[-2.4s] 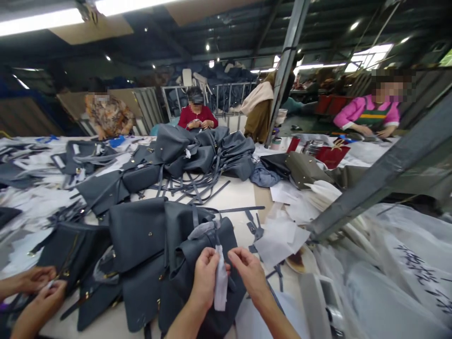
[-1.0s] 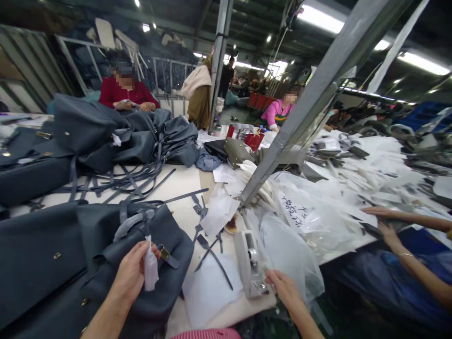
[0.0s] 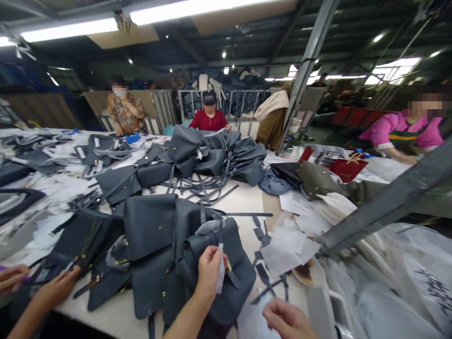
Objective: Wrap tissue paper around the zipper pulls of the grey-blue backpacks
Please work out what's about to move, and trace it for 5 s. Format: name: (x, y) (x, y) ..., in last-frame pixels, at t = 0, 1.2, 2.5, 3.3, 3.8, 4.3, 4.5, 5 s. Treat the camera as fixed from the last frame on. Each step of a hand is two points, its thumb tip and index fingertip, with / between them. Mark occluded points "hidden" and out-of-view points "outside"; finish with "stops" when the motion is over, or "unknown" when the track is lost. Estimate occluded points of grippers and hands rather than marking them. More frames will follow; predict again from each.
grey-blue backpack: (220, 268) (220, 268) (220, 268) (220, 268) (220, 268) (239, 278) (231, 290) (255, 253)
long white tissue wrap: (220, 270) (220, 287) (217, 285) (220, 293) (225, 286) (264, 291) (273, 284) (310, 281)
left hand: (226, 248)/(223, 256) (224, 258)/(223, 261) (220, 264)/(209, 264) (225, 268)/(213, 270) (218, 270)/(216, 274) (237, 308)/(234, 261) (262, 309)/(261, 270) (205, 256)/(212, 259)
right hand: (255, 301)/(262, 313) (227, 259)/(226, 251) (221, 263)/(219, 253) (224, 261)/(224, 254) (227, 266)/(222, 259) (261, 245)/(255, 263) (247, 231)/(245, 244) (265, 233)/(255, 243)

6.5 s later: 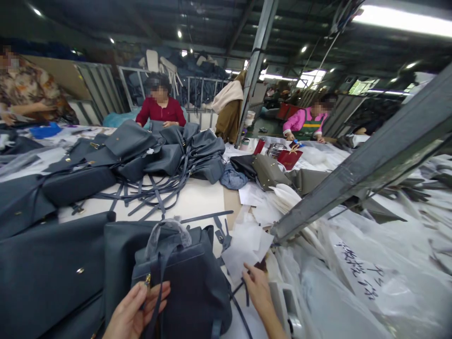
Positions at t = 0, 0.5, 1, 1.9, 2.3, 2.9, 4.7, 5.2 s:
grey-blue backpack: (184, 287) (176, 277) (172, 270) (166, 282) (168, 288) (159, 291) (178, 276) (180, 278)
white tissue paper sheet: (247, 247) (242, 243) (243, 223) (240, 227) stops
right hand: (244, 272)/(243, 269) (228, 267)/(226, 270) (235, 242)/(231, 239) (247, 318)/(241, 310) (242, 320)/(238, 312) (241, 332)/(235, 324) (237, 254)/(239, 255) (245, 257)/(242, 250)

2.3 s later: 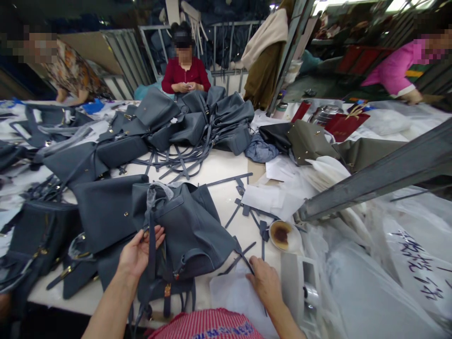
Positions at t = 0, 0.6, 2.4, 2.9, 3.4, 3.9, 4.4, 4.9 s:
grey-blue backpack: (187, 235) (183, 231) (196, 233) (199, 237) (201, 239) (200, 237) (201, 241) (201, 247)
left hand: (144, 232)/(152, 228) (143, 227)/(150, 219) (163, 229)/(170, 225) (168, 229)/(171, 230) (169, 231)/(170, 231) (170, 229)/(170, 232) (171, 232)/(170, 235) (170, 242)/(168, 246)
right hand: (253, 273)/(250, 266) (251, 280)/(247, 274) (255, 222)/(257, 223) (263, 225)/(260, 219) (262, 221)/(260, 220) (259, 220)/(260, 222) (261, 217)/(262, 223) (245, 226)/(246, 229)

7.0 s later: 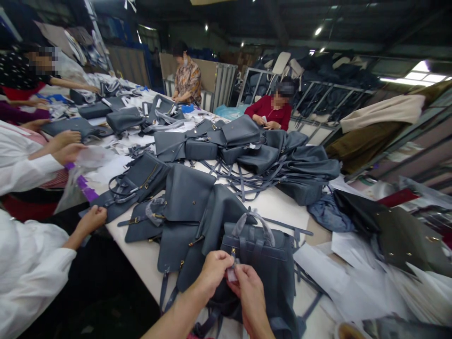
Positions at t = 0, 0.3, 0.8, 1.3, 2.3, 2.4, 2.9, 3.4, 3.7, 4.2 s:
small white tissue piece: (232, 273) (230, 268) (234, 265) (231, 262) (231, 260) (230, 261) (229, 261) (231, 259) (228, 261) (229, 265)
left hand: (236, 259)/(231, 266) (234, 259)/(231, 265) (233, 257)/(229, 259) (233, 256)/(228, 258) (232, 259)/(228, 256) (232, 258)/(228, 253) (226, 251)/(227, 257) (226, 256)/(232, 261) (225, 257)/(229, 258) (231, 260)/(231, 263)
right hand: (237, 264)/(235, 271) (235, 261)/(232, 265) (241, 255)/(235, 260) (235, 251)/(230, 255) (234, 249)/(230, 254) (233, 250)/(230, 256) (233, 252)/(229, 259) (231, 255)/(229, 261) (232, 255)/(229, 262) (232, 259)/(230, 266)

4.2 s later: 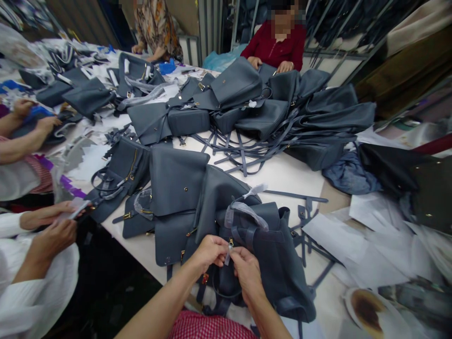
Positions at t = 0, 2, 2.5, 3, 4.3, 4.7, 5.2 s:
left hand: (230, 250)/(230, 251) (235, 250)/(237, 252) (235, 251)/(237, 253) (239, 256)/(233, 259) (229, 258)/(231, 260) (232, 256)/(229, 260) (234, 256)/(223, 257)
right hand: (231, 250)/(230, 256) outside outside unknown

